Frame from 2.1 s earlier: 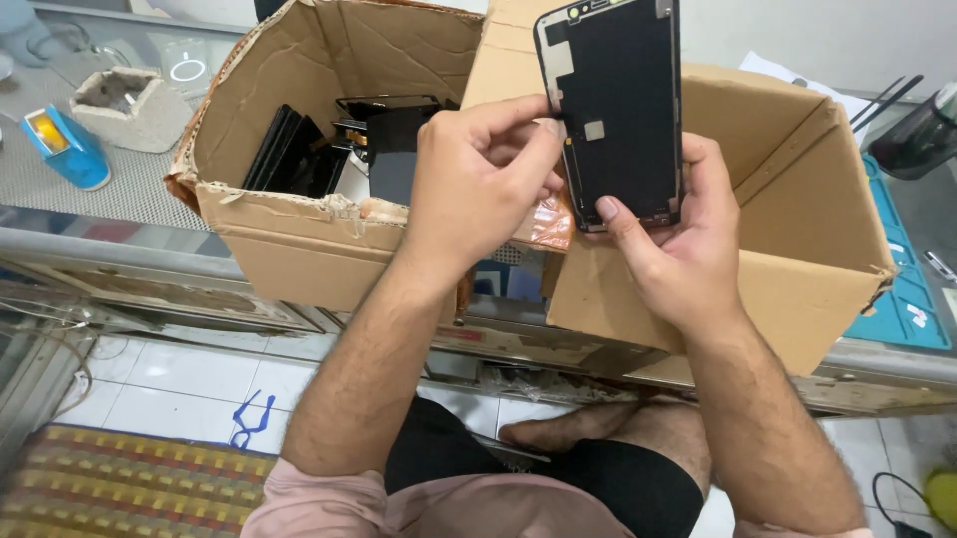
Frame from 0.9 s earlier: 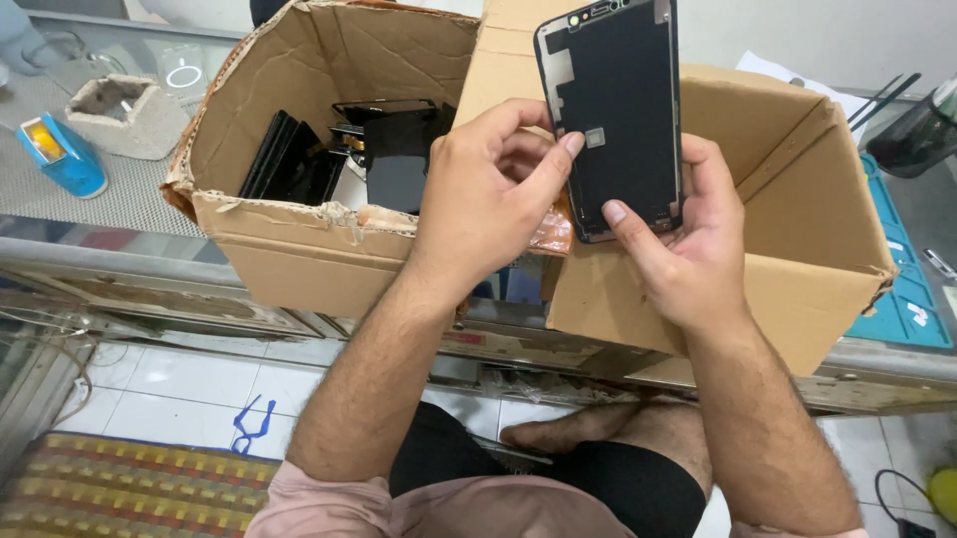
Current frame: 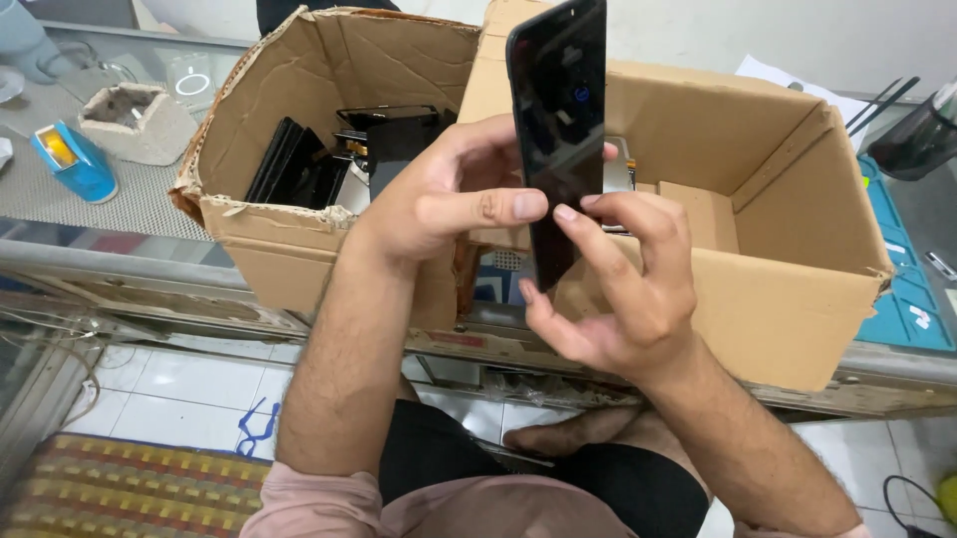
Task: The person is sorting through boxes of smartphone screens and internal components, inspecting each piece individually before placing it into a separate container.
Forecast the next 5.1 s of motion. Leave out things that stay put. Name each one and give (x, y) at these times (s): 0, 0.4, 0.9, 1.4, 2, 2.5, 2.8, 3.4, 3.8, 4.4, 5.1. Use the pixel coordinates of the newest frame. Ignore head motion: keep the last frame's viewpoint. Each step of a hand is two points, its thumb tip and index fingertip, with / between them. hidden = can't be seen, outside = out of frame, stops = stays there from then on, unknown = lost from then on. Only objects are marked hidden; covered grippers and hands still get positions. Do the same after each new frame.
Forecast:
black-backed phone screen: (561, 138) (558, 138) (705, 125) (619, 167) (763, 282) stops
silver-backed phone screen with orange flex cable: hidden hidden hidden hidden hidden hidden hidden hidden hidden (365, 77) (478, 67)
left hand: (543, 204)/(592, 144) (546, 206)/(593, 146) (551, 142)/(539, 102) (462, 180)/(483, 143) (443, 156)/(470, 130) (295, 100)/(292, 98) (306, 138)/(298, 138) (317, 133)/(314, 136) (342, 169)/(344, 156) (349, 62)/(338, 56) (460, 100)/(439, 97)
right hand: (528, 271)/(566, 210) (529, 271)/(582, 192) (699, 199)/(676, 129) (640, 176)/(632, 166) (602, 157)/(646, 137) (526, 185)/(488, 146) (526, 186)/(499, 145) (527, 189)/(498, 146) (528, 190)/(501, 146) (553, 189)/(524, 146) (720, 280)/(706, 218)

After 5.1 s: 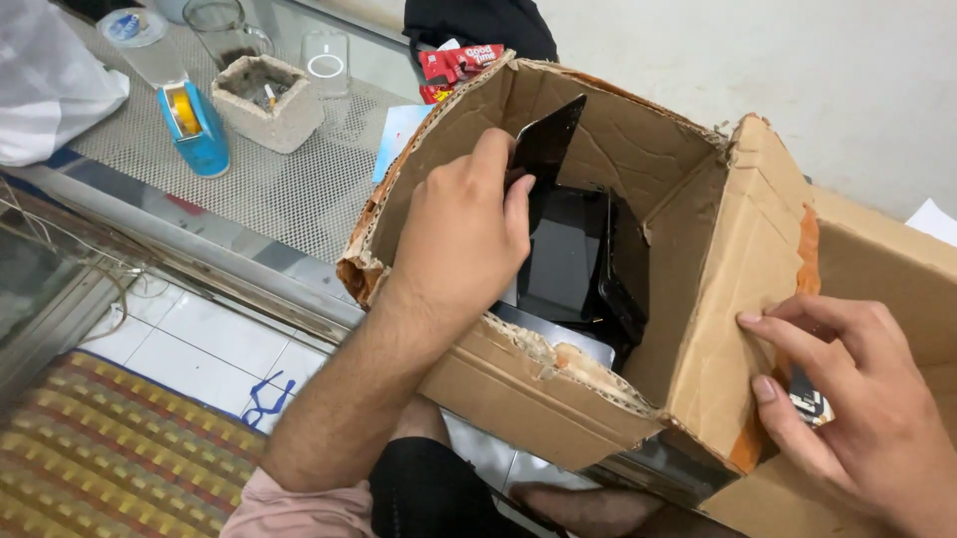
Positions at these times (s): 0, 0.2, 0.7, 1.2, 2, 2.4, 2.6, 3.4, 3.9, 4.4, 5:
silver-backed phone screen with orange flex cable: (544, 157) (554, 172) (560, 120) (740, 180) (711, 224) (701, 193) (696, 185) (716, 175) (718, 159) (718, 159) (716, 140)
left hand: (523, 183)/(504, 181) (531, 192)/(512, 190) (542, 126)/(537, 110) (692, 189)/(700, 167) (659, 214)/(684, 205) (653, 200)/(674, 180) (654, 195)/(671, 183) (667, 193)/(684, 176) (666, 182)/(682, 155) (667, 183)/(676, 160) (680, 242)/(691, 222)
right hand: (762, 379)/(752, 318) (768, 383)/(759, 321) (711, 285)/(707, 239) (714, 195)/(720, 196) (764, 216)/(743, 203) (711, 267)/(736, 179) (663, 293)/(708, 172) (681, 291)/(666, 270) (689, 277)/(700, 285) (690, 280)/(693, 284) (702, 258)/(703, 261)

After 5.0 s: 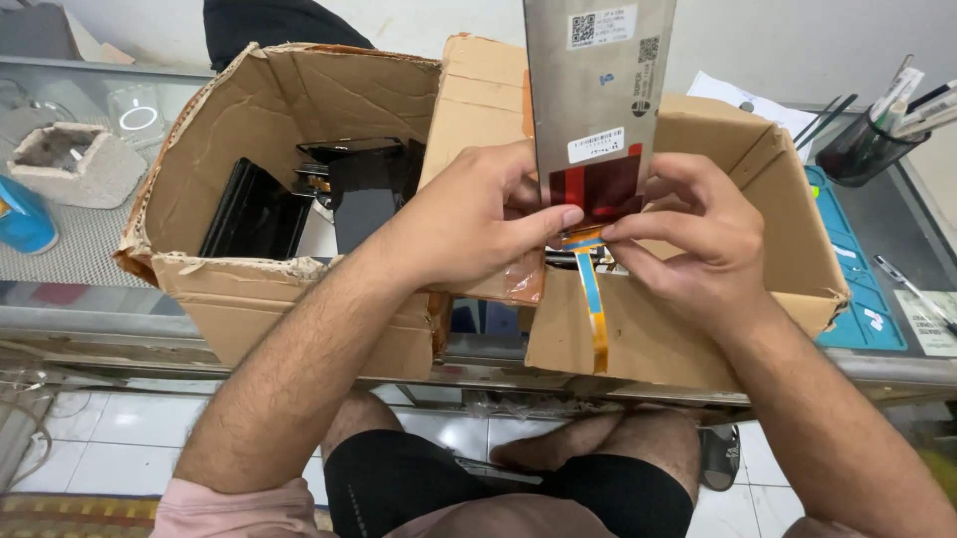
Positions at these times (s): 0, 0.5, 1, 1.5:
silver-backed phone screen with orange flex cable: (597, 102) (577, 113) (570, 112) (573, 204)
left hand: (576, 214)/(585, 191) (565, 206)/(557, 217) (558, 202)/(554, 230) (551, 226)/(534, 246)
right hand: (606, 225)/(605, 229) (592, 237)/(595, 228) stops

